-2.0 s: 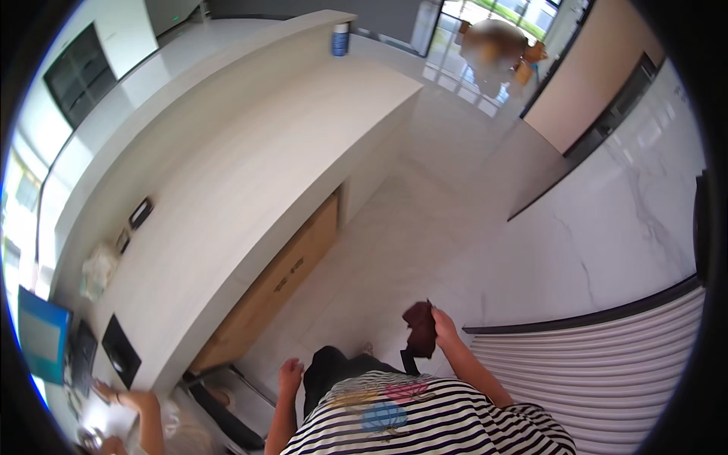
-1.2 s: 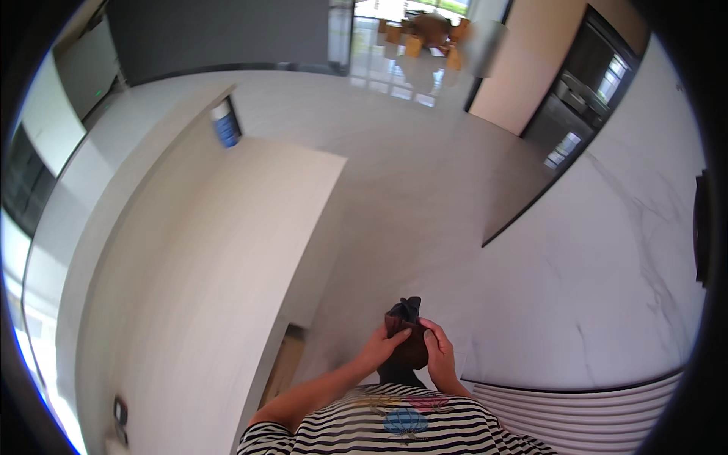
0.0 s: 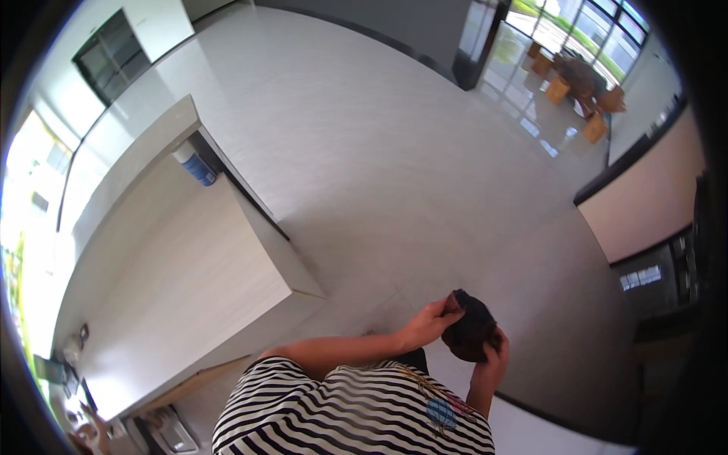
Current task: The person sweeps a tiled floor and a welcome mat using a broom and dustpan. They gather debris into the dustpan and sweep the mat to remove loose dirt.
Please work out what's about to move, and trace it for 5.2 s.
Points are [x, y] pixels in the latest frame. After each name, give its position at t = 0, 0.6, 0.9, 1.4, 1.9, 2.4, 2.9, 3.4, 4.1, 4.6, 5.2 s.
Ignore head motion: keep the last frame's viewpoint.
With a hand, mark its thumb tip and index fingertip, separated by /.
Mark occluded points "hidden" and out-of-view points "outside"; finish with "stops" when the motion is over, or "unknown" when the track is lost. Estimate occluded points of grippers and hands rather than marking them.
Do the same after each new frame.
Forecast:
maroon and navy cleaning cloth: [470, 326] [431, 168] [384, 128] [342, 91] [301, 92] [267, 90] [258, 139] [217, 198] hidden hidden hidden
left hand: [462, 310]/[464, 309] [397, 167]/[397, 163] [369, 136]/[363, 131] [347, 88]/[338, 84] [277, 113]/[265, 129] [278, 85]/[253, 100] [257, 137]/[253, 154] [208, 198]/[218, 218] [249, 241]/[237, 248] [278, 198]/[280, 215] [238, 177]/[243, 183]
right hand: [487, 344]/[495, 327] [464, 152]/[452, 147] [413, 126]/[402, 121] [357, 101]/[343, 91] [299, 79]/[294, 83] [252, 86]/[252, 95] [257, 107]/[251, 112] [263, 102]/[264, 108] [277, 106]/[278, 110] [252, 89]/[254, 93] [220, 118]/[222, 120]

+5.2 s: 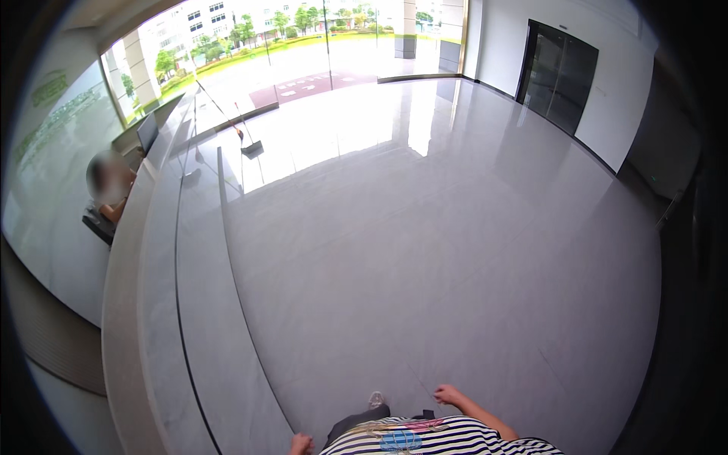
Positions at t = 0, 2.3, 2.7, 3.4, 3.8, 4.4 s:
right hand: [431, 394]/[432, 394] [367, 146]/[368, 149] [371, 144]/[371, 145] [313, 110]/[314, 112] [320, 111]/[320, 113] [256, 97]/[256, 100]

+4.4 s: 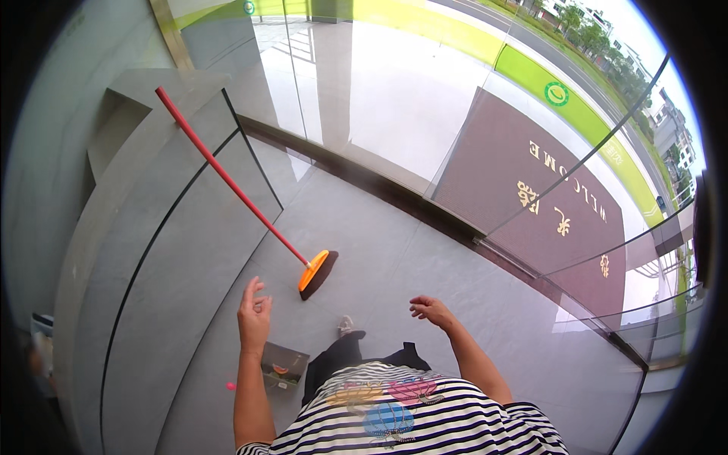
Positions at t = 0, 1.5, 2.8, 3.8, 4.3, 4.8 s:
red-handled broom with orange head: [241, 196] [340, 99] [364, 80] [351, 108] [305, 97] [270, 85]
left hand: [265, 301]/[253, 280] [391, 124]/[390, 116] [424, 128]/[421, 125] [403, 110]/[398, 104] [333, 95]/[326, 77] [310, 209]/[301, 219]
right hand: [415, 305]/[412, 302] [427, 36]/[400, 30] [476, 50]/[483, 59] [419, 66]/[408, 80] [337, 79]/[331, 85] [273, 74]/[272, 77]

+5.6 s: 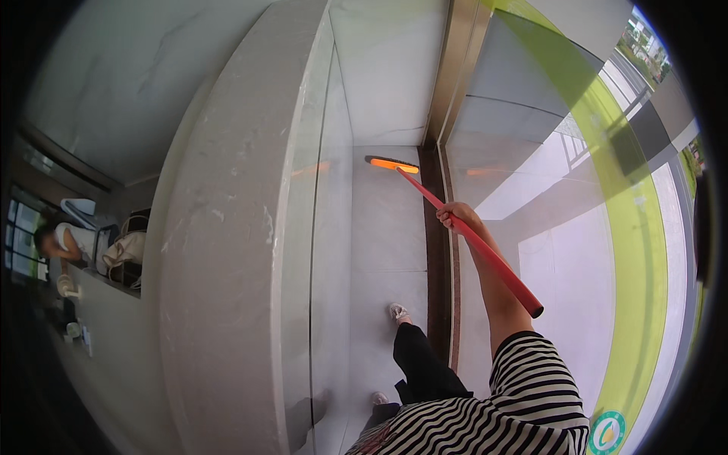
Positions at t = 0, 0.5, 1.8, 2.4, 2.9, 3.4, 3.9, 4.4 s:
red-handled broom with orange head: [433, 200] [407, 159] [439, 171] [450, 322] [450, 315] [420, 366] outside [457, 416]
left hand: [337, 395]/[328, 388] [336, 374]/[329, 373] [359, 408]/[358, 409] outside outside outside outside outside
right hand: [440, 210]/[442, 213] [404, 167]/[406, 169] [446, 182]/[444, 177] [458, 337]/[455, 322] [462, 332]/[456, 313] [432, 380]/[428, 365] outside [458, 430]/[459, 413]

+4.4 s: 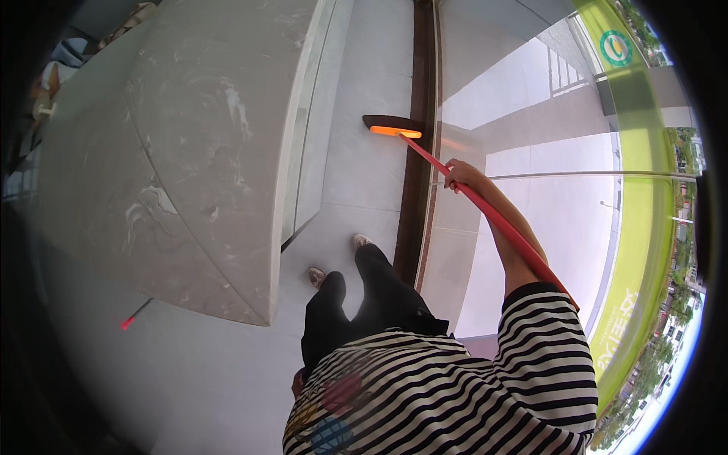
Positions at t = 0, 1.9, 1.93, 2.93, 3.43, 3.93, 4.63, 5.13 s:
red-handled broom with orange head: [441, 168] [325, 425] [320, 418] outside [245, 343] [220, 393] [239, 402] [174, 399]
gray dustpan with pink-tipped handle: [136, 313] [136, 313] [136, 313] [136, 313] [168, 301] [166, 306] [170, 311] [161, 312]
left hand: [306, 373]/[305, 367] [172, 350]/[174, 343] [168, 349]/[169, 343] [134, 322]/[126, 310] [133, 323]/[127, 304] [130, 319]/[129, 317] [139, 315]/[138, 313] [140, 321]/[139, 318]
right hand: [445, 187]/[442, 171] outside/[331, 442] [314, 453]/[326, 438] outside [237, 360]/[251, 347] [214, 416]/[226, 401] [232, 423]/[244, 411] [177, 429]/[182, 414]

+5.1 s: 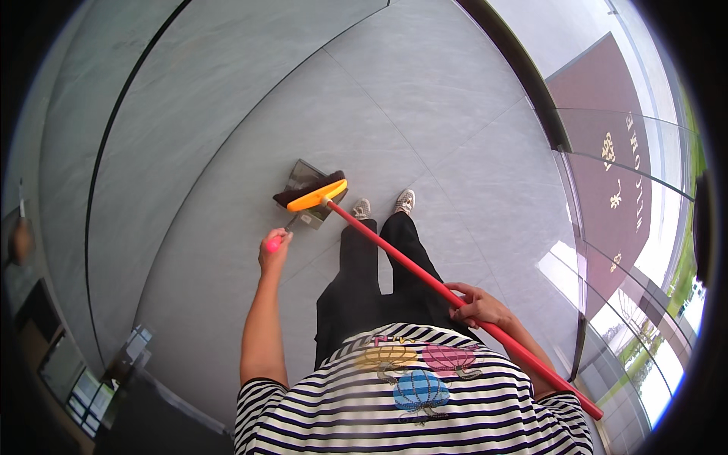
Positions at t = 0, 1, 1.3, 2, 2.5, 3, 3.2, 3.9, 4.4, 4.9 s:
red-handled broom with orange head: [419, 271] [417, 220] [461, 247] [411, 342] [398, 261] [377, 404] [365, 382] [382, 386] [333, 366] [328, 332]
gray dustpan with pink-tipped handle: [309, 191] [309, 206] [315, 206] [306, 214] [308, 210] [302, 223] [303, 234] [307, 217] [309, 198] [302, 192]
left hand: [290, 235]/[285, 236] [273, 243]/[269, 240] [277, 251]/[274, 246] [254, 271]/[252, 266] [254, 261]/[254, 257] [241, 289]/[240, 284] [240, 298]/[240, 294] [250, 277]/[249, 270] [240, 239]/[241, 233] [227, 226]/[229, 222]
right hand: [460, 315]/[445, 288] [433, 257]/[425, 228] [456, 274]/[459, 254] [399, 362]/[411, 347] [387, 279]/[397, 261] [359, 419]/[373, 409] [347, 401]/[362, 386] [366, 397]/[378, 389] [314, 374]/[330, 368] [314, 336]/[328, 332]

